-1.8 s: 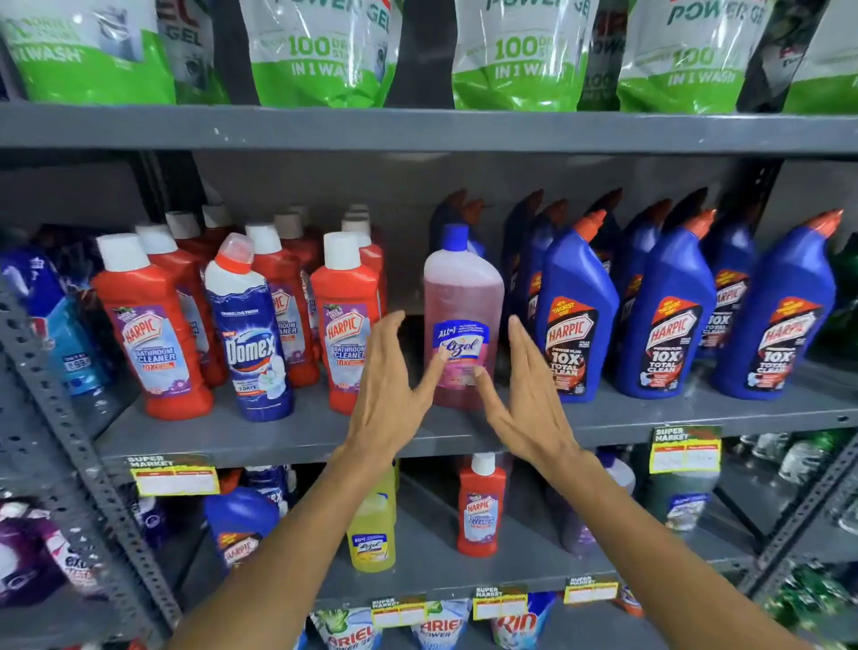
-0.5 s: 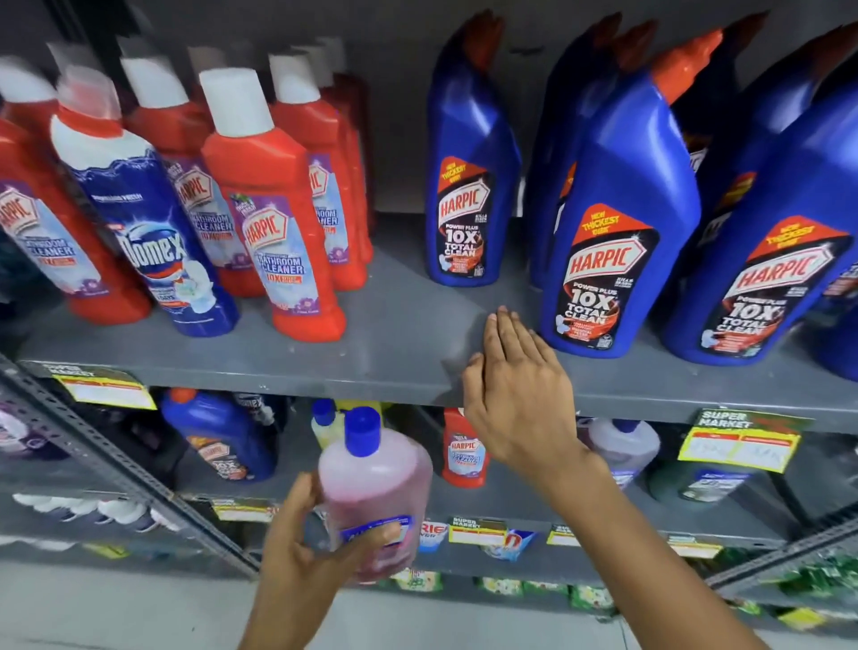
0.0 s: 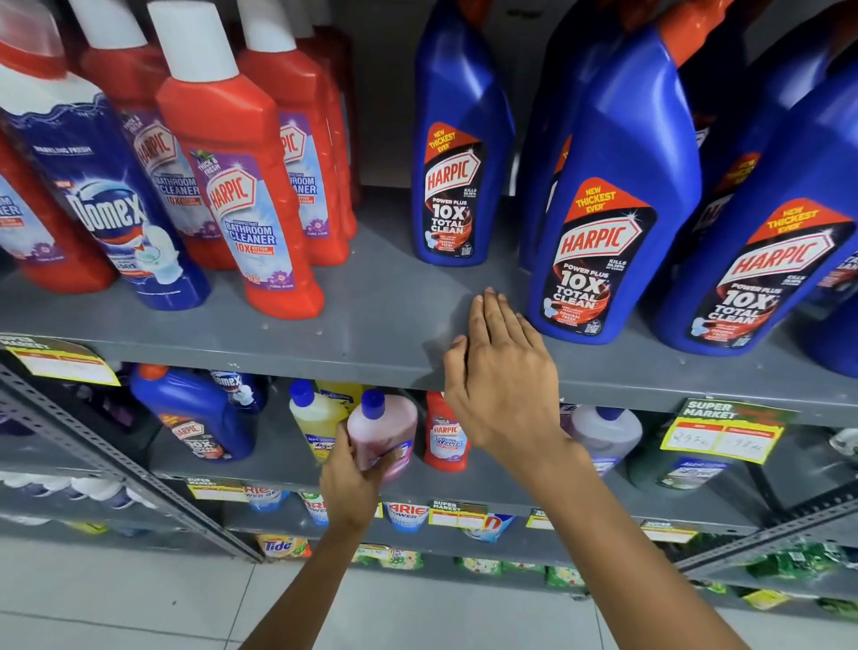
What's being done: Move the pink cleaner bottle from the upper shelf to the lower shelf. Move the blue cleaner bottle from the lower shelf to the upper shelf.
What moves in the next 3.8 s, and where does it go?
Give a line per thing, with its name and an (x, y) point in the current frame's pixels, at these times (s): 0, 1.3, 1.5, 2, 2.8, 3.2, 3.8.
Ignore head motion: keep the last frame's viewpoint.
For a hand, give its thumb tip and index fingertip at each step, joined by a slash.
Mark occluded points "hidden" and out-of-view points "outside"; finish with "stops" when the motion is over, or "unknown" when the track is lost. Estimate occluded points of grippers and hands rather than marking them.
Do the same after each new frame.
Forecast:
blue Harpic bottle with orange cap: (192, 413) (192, 413) (192, 413) (198, 413) (178, 468) (216, 273) (416, 211)
left hand: (405, 450)/(362, 422) (393, 462)/(375, 442) (323, 502)/(319, 503) (210, 455)/(185, 419) (203, 501)/(186, 463) (275, 422)/(243, 333) (420, 294)/(397, 219)
right hand: (465, 339)/(489, 301) (462, 340)/(477, 304) (378, 440)/(375, 391) (255, 461)/(277, 434) (269, 471)/(269, 438) (451, 369)/(451, 314) (486, 363)/(498, 326)

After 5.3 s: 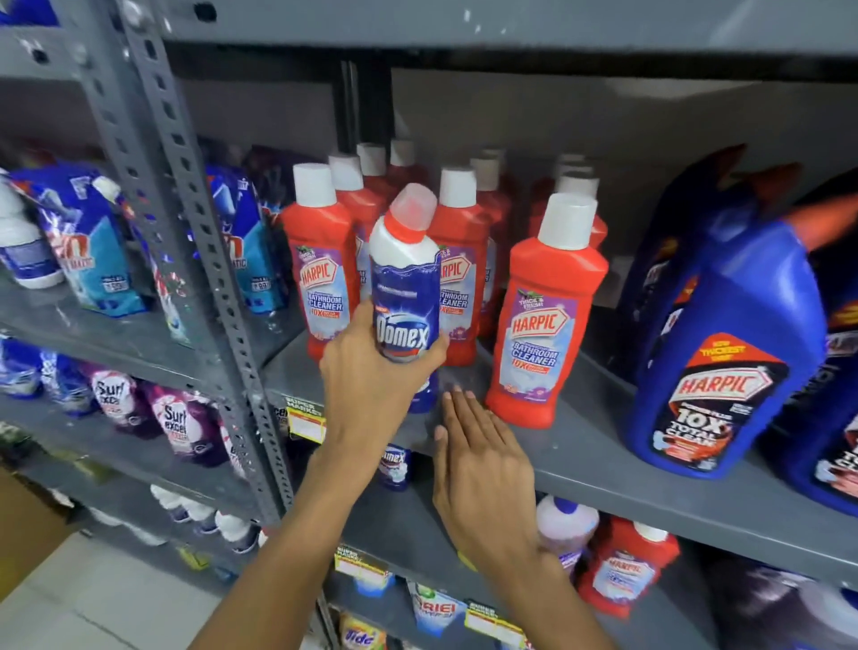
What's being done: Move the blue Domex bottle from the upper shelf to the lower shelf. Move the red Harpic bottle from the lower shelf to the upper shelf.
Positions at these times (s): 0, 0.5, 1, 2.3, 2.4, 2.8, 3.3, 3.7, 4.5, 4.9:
blue and white Domex bottle: (405, 302) (326, 512) (363, 487) (376, 489) stops
red Harpic bottle with white cap: (625, 567) (625, 567) (625, 567) (625, 567) (625, 567) (627, 572) (593, 606) (451, 398) (416, 299) (411, 295)
left hand: (442, 346)/(392, 312) (369, 567)/(335, 512) (393, 510)/(361, 499) (663, 634)/(606, 565) (686, 615)/(610, 546) (671, 575)/(601, 535) outside/(574, 565) (526, 433)/(464, 380) (469, 302)/(393, 260) (474, 319)/(387, 266)
right hand: (450, 430)/(457, 398) (451, 431)/(459, 397) (450, 427)/(459, 394) (696, 647)/(701, 602) (692, 646)/(696, 606) outside/(661, 612) outside/(644, 605) (538, 531)/(528, 476) (469, 455)/(471, 419) (471, 459)/(472, 417)

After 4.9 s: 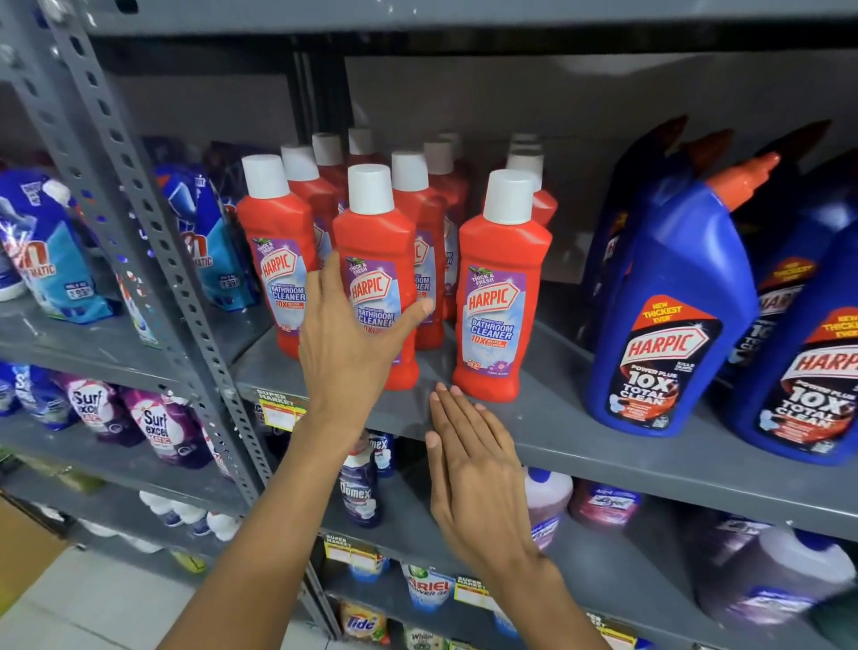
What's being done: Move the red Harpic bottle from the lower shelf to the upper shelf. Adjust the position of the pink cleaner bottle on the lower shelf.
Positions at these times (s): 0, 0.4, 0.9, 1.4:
red Harpic bottle with white cap: (375, 281) (367, 305) (367, 305) hidden
left hand: (429, 298)/(343, 252) (499, 538)/(476, 519) (599, 517)/(513, 494) (605, 527)/(532, 507)
right hand: (438, 434)/(439, 394) (552, 550)/(541, 499) (639, 611)/(649, 580) (645, 615)/(653, 583)

